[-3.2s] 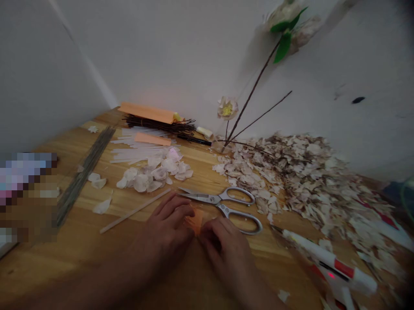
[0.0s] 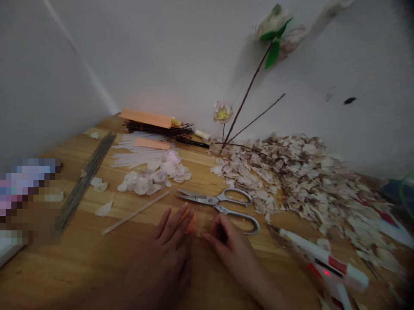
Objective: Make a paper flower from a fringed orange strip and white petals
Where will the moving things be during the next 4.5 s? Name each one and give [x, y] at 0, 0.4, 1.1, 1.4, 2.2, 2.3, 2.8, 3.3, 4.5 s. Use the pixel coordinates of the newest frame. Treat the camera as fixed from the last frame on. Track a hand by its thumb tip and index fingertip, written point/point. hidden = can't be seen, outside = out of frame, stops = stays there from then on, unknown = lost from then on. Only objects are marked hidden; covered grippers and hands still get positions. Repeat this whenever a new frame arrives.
fringed orange paper strip: [192, 226] [188, 225] [191, 223] [191, 227] [186, 225] [185, 226] [183, 224] [179, 223] [188, 229]
left hand: [192, 252]/[200, 232] [181, 246]/[195, 236] [184, 231]/[189, 236] [181, 233]/[187, 234] [183, 227]/[185, 227] [182, 226]/[185, 225] [178, 225]/[184, 225] [170, 221]/[175, 217] [178, 228]/[184, 234]
right hand: [207, 233]/[210, 235] [199, 236]/[193, 239] [198, 236]/[192, 239] [200, 235]/[194, 237] [198, 233]/[200, 235] [197, 232]/[201, 235] [200, 246]/[188, 236] [196, 235]/[193, 231] [197, 243]/[195, 234]

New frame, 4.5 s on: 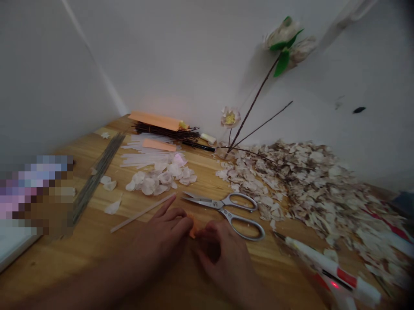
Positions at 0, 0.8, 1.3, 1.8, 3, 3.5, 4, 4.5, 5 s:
left hand: [184, 229]/[190, 236] [183, 233]/[190, 232] [185, 231]/[191, 229] [188, 226]/[199, 222] [182, 231]/[195, 223] [182, 233]/[195, 221] [182, 233]/[195, 222] [175, 230]/[192, 223] [181, 231]/[198, 231]
right hand: [202, 246]/[201, 237] [199, 237]/[197, 240] [202, 233]/[198, 238] [203, 229]/[201, 233] [201, 235]/[195, 237] [196, 237]/[192, 239] [196, 235]/[192, 236] stops

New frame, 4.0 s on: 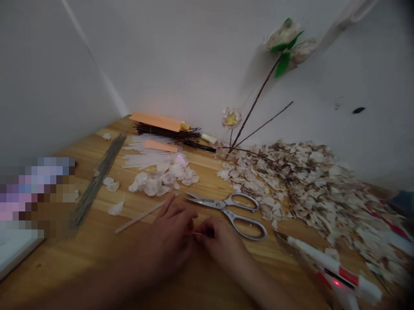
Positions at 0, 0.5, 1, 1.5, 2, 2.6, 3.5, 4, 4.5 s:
fringed orange paper strip: [195, 232] [190, 229] [197, 232] [193, 231] [192, 232] [195, 229] [188, 226] [198, 222] [194, 220]
left hand: [185, 233]/[198, 223] [179, 231]/[196, 224] [185, 232]/[201, 231] [183, 232]/[194, 235] [183, 230]/[195, 223] [183, 234]/[199, 225] [182, 231]/[191, 228] [203, 237]/[200, 229] [200, 229]/[199, 240]
right hand: [199, 235]/[195, 236] [199, 236]/[197, 237] [197, 234]/[197, 235] [200, 230]/[199, 231] [199, 241]/[193, 238] [197, 237]/[192, 240] [200, 229]/[195, 232] [210, 231]/[206, 235] [201, 231]/[206, 239]

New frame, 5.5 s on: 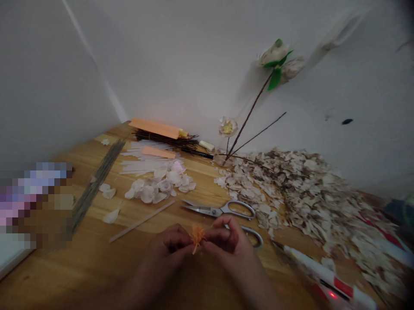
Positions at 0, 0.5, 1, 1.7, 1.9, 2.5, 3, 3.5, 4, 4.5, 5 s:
fringed orange paper strip: [197, 237] [202, 239] [202, 240] [207, 238] [209, 234] [213, 230] [213, 229] [201, 235] [182, 216] [175, 215] [183, 214]
left hand: [198, 245]/[196, 256] [201, 248]/[200, 257] [199, 247]/[195, 261] [204, 250]/[199, 258] [206, 255]/[202, 247] [188, 219]/[180, 218] [200, 237]/[205, 227] [195, 242]/[198, 245] [187, 223]/[183, 230] [178, 219]/[181, 222] [189, 223]/[185, 231]
right hand: [204, 241]/[215, 229] [211, 243]/[216, 227] [230, 228]/[234, 216] [201, 246]/[208, 225] [208, 235]/[213, 222] [214, 230]/[217, 220] [214, 229]/[218, 221] [198, 235]/[207, 222] [223, 216]/[227, 225] [219, 218]/[218, 225] [224, 215]/[223, 230]

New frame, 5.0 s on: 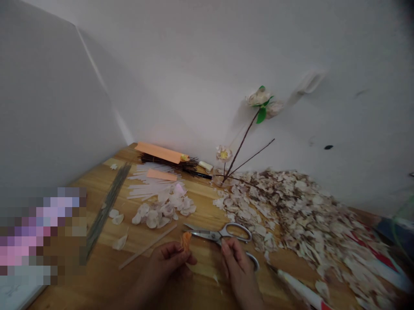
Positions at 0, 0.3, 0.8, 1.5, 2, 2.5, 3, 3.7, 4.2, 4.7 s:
fringed orange paper strip: [186, 241] [185, 240] [197, 254] [207, 269] [207, 283] [205, 280] [189, 246] [192, 252] [188, 251] [185, 251]
left hand: [191, 251]/[188, 258] [192, 252]/[186, 261] [200, 262]/[196, 272] [207, 282]/[198, 288] [210, 291]/[199, 293] [211, 297]/[211, 289] [193, 250]/[199, 253] [200, 258]/[206, 256] [194, 254]/[199, 266] unknown
right hand: [222, 241]/[222, 255] [211, 253]/[217, 264] [204, 260]/[212, 249] [197, 307]/[206, 234] [203, 268]/[209, 242] [201, 268]/[207, 245] [200, 264]/[212, 241] [197, 266]/[208, 245] [193, 266]/[206, 240] [192, 272]/[205, 242]

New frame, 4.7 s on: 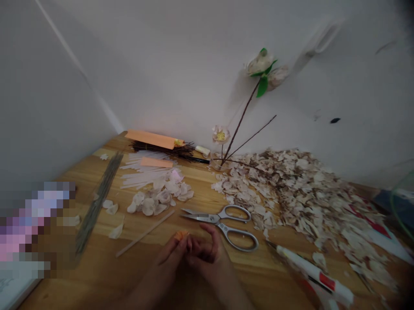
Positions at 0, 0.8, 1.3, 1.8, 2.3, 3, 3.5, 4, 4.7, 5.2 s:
fringed orange paper strip: [182, 236] [179, 236] [170, 231] [169, 236] [171, 238] [170, 239] [169, 246] [169, 238] [170, 237] [170, 242]
silver scissors: [219, 220] [221, 221] [218, 239] [211, 249] [210, 252] [212, 254] [215, 255] [214, 252] stops
right hand: [189, 256]/[203, 226] [239, 233]/[231, 218] [227, 263]/[226, 228] [224, 274]/[220, 235] [224, 279]/[217, 241] [226, 270]/[216, 253] [231, 265]/[225, 263] unknown

